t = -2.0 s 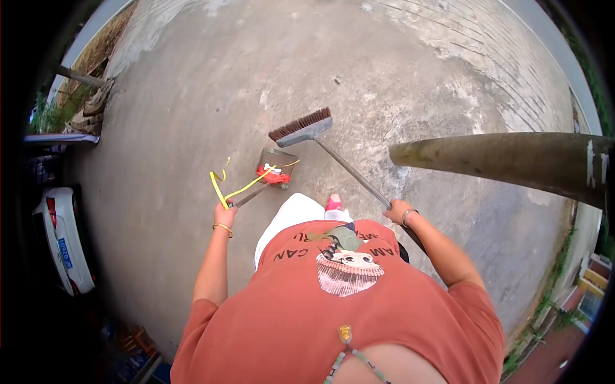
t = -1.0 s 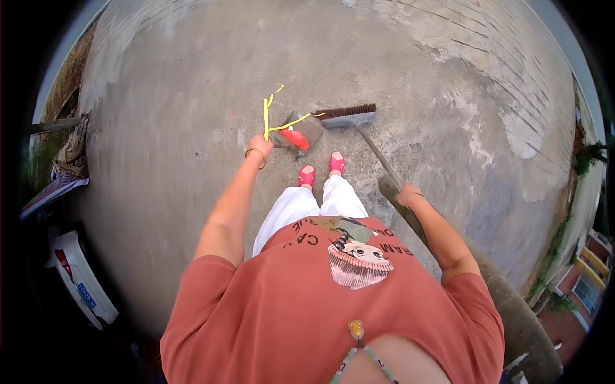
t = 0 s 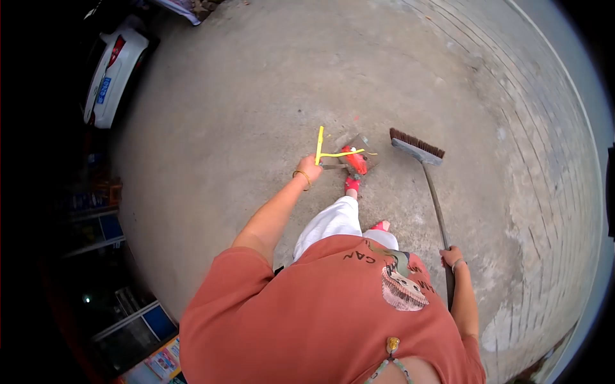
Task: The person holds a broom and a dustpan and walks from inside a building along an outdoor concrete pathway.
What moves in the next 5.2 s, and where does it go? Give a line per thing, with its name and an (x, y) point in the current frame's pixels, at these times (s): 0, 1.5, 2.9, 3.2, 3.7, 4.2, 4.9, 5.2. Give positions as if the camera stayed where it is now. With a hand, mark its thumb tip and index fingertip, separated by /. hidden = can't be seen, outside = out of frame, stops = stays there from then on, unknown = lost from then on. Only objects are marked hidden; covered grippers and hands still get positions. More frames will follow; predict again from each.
long-handled broom with brown bristles: (427, 173) (366, 101) (198, 99) (166, 114) (146, 159) (138, 199) (135, 223) (141, 234)
long-handled dustpan with yellow strap: (357, 158) (279, 123) (176, 174) (152, 182) (153, 200) (150, 229) (147, 237) (149, 248)
left hand: (318, 167)/(319, 161) (256, 161)/(254, 159) (185, 200)/(185, 202) (166, 201)/(165, 203) (162, 216)/(163, 218) (154, 240)/(155, 241) (150, 247)/(151, 248) (152, 261)/(153, 261)
right hand: (441, 251)/(443, 254) (415, 149)/(422, 153) (223, 82)/(226, 78) (181, 95)/(184, 92) (155, 137)/(157, 134) (139, 177)/(140, 174) (132, 207)/(134, 208) (134, 215)/(136, 217)

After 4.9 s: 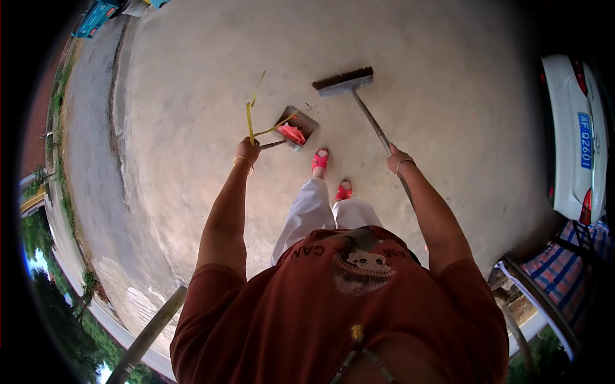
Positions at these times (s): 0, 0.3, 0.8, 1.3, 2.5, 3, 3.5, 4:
long-handled broom with brown bristles: (360, 103) (319, 102) (340, 81) (443, 68) outside outside outside outside
long-handled dustpan with yellow strap: (295, 129) (263, 114) (258, 89) (334, 47) outside outside stops
left hand: (256, 147)/(254, 145) (224, 123)/(224, 123) (215, 114)/(212, 115) (285, 67)/(282, 66) outside outside stops
right hand: (392, 161)/(392, 145) (364, 165)/(363, 149) (380, 156)/(386, 141) (456, 134)/(459, 127) outside outside outside outside

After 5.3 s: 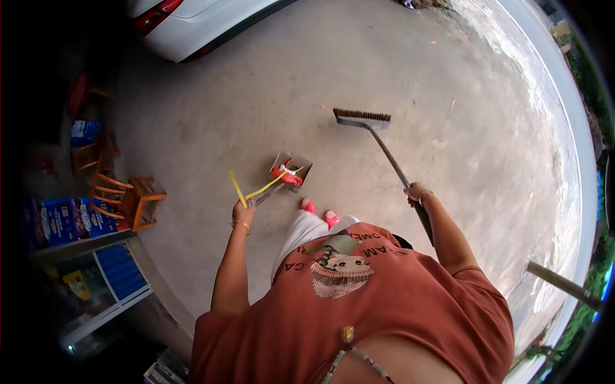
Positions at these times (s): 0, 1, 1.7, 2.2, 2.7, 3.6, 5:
long-handled broom with brown bristles: (378, 139) (344, 70) (465, 110) (515, 111) (526, 106) (534, 94) (503, 31)
long-handled dustpan with yellow strap: (289, 172) (299, 70) (381, 73) (467, 57) (504, 56) (516, 58) (484, 5)
left hand: (254, 202)/(251, 200) (273, 78)/(274, 76) (342, 79)/(343, 75) (443, 45)/(443, 42) (492, 43)/(491, 42) (506, 42)/(505, 42) outside
right hand: (404, 191)/(406, 194) (389, 111)/(390, 103) (470, 153)/(469, 154) (513, 139)/(513, 141) (524, 123)/(523, 125) (546, 122)/(543, 125) (516, 50)/(516, 52)

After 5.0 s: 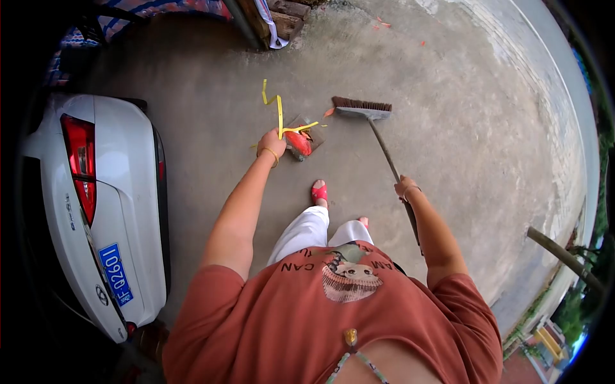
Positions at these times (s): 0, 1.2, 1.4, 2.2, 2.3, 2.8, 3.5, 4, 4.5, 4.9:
long-handled broom with brown bristles: (375, 130) (280, 145) (247, 149) (301, 127) (325, 108) (455, 87) (539, 94) (522, 36) (524, 23) (520, 17)
long-handled dustpan with yellow strap: (302, 141) (248, 203) (224, 204) (225, 161) (235, 138) (337, 61) (467, 23) outside outside outside
left hand: (282, 141)/(281, 135) (237, 238)/(234, 234) (214, 231)/(212, 229) (209, 205)/(206, 202) (210, 185)/(208, 180) (277, 99)/(274, 89) (430, 5)/outside outside outside outside
right hand: (397, 186)/(398, 185) (351, 181)/(352, 175) (304, 174)/(303, 162) (359, 185)/(365, 185) (376, 173)/(382, 175) (472, 148)/(472, 151) (536, 128)/(535, 132) (529, 57)/(529, 62) (548, 59)/(546, 62) (527, 33)/(528, 36)

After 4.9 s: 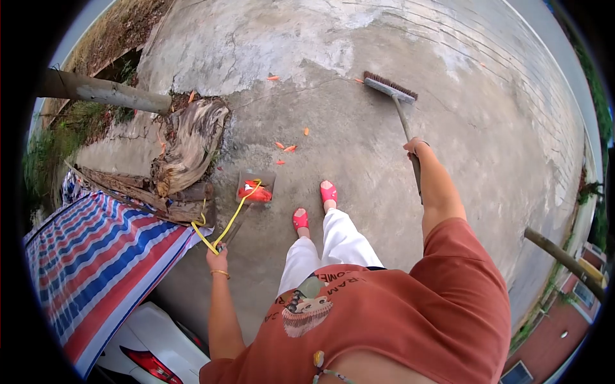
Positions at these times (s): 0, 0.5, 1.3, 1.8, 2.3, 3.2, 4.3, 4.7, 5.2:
long-handled broom with brown bristles: (399, 108) (349, 114) (322, 120) (300, 80) (292, 122) (311, 156) (270, 186) (264, 200) (270, 180)
long-handled dustpan with yellow strap: (256, 189) (248, 187) (242, 193) (237, 196) (235, 210) (230, 220) (219, 238) (222, 238) (224, 240)
left hand: (225, 247)/(220, 242) (221, 247)/(215, 241) (221, 253)/(216, 247) (225, 256)/(220, 252) (224, 264)/(221, 260) (216, 262)/(213, 255) (218, 270)/(215, 264) (221, 275)/(219, 270) (222, 272)/(220, 266)
right hand: (405, 149)/(408, 151) (419, 173)/(419, 166) (398, 163)/(397, 154) (337, 107)/(343, 106) (381, 140)/(380, 132) (373, 207)/(376, 197) (331, 240)/(336, 228) (335, 236)/(336, 223) (329, 229)/(335, 217)

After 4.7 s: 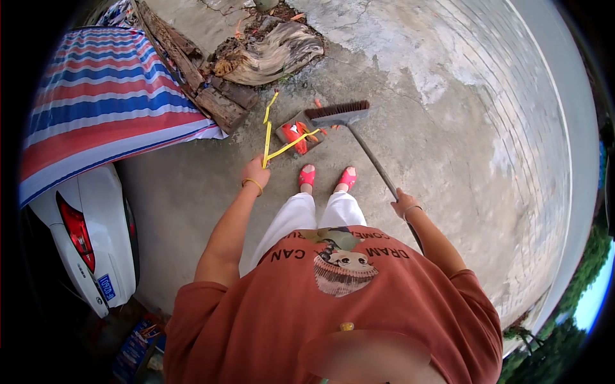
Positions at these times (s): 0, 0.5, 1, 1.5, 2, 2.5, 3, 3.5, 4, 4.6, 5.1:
long-handled broom with brown bristles: (355, 133) (373, 123) (353, 152) (393, 157) (348, 168) (370, 167) (351, 167) (355, 164) (316, 165) (297, 115) (281, 130)
long-handled dustpan with yellow strap: (299, 134) (299, 138) (295, 144) (300, 143) (297, 144) (293, 144) (288, 146) (271, 143) (263, 143) (245, 142) (231, 141)
left hand: (265, 168)/(266, 162) (269, 166)/(270, 159) (266, 169)/(267, 162) (269, 171)/(271, 163) (267, 171)/(268, 161) (261, 175)/(262, 165) (255, 172)/(256, 163) (235, 176)/(235, 170) (236, 174)/(237, 167) (216, 173)/(214, 170) (210, 160)/(207, 157)
right hand: (395, 203)/(399, 193) (394, 194)/(399, 188) (402, 228)/(406, 212) (403, 218)/(407, 216) (387, 246)/(392, 234) (386, 233)/(392, 231) (381, 244)/(386, 234) (378, 234)/(382, 232) (362, 241)/(369, 226) (339, 181)/(346, 166) (349, 187)/(350, 168)

